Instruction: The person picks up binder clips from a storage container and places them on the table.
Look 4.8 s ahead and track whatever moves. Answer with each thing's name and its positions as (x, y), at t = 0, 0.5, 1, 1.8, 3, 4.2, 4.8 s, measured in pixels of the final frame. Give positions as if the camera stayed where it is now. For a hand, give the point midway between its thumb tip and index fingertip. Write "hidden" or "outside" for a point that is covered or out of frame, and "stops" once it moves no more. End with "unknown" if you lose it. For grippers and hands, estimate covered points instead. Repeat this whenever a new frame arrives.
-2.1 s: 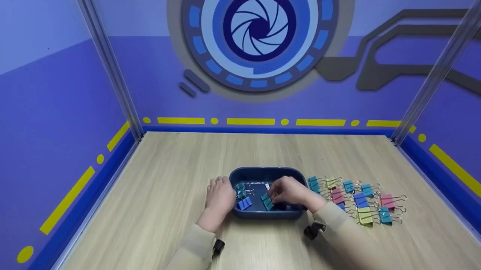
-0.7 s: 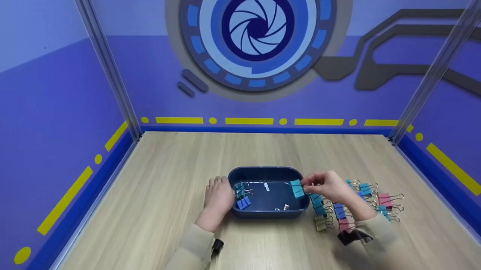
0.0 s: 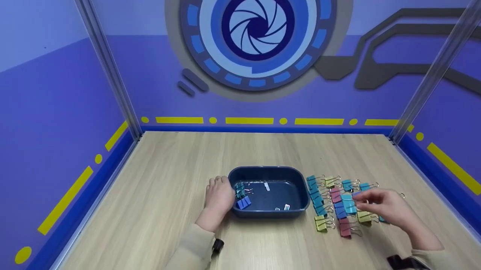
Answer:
teal binder clip: (349, 203) (372, 222) (376, 234) (372, 231) stops
right hand: (355, 204) (379, 222) (383, 233) (378, 231) (324, 187) (264, 182) (250, 187)

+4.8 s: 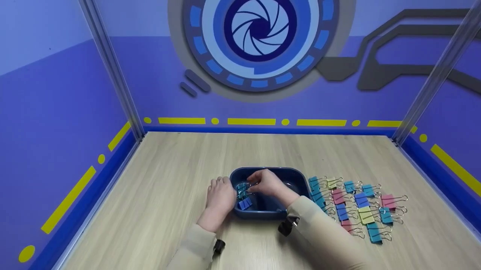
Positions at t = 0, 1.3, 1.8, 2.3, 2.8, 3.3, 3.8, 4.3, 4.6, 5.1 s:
teal binder clip: (242, 191) (243, 187) (252, 180) (267, 177) (296, 191) (309, 222) (308, 237) stops
right hand: (251, 188) (251, 187) (260, 180) (276, 177) (304, 191) (316, 221) (316, 237) (316, 239) (316, 238) (318, 224)

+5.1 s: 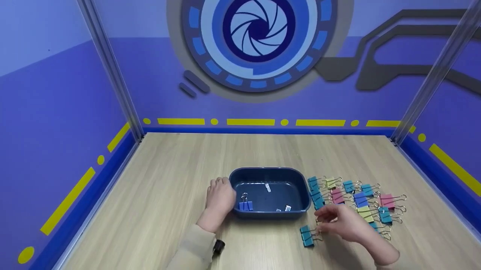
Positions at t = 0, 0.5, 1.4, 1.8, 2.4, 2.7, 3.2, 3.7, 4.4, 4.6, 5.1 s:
blue binder clip: (246, 205) (246, 205) (246, 205) (246, 205) (248, 203) (248, 203) (249, 203) (252, 196) (281, 194) (301, 206) (337, 232)
right hand: (317, 224) (302, 200) (257, 188) (249, 196) (257, 200) (254, 202) (255, 202) (259, 196) (289, 194) (309, 206) (344, 232)

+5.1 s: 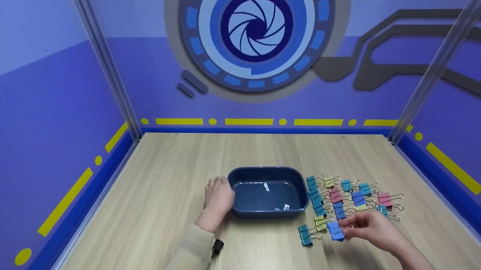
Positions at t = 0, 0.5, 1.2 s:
blue binder clip: (335, 230) (333, 243) (329, 242)
right hand: (342, 231) (342, 244) (336, 243)

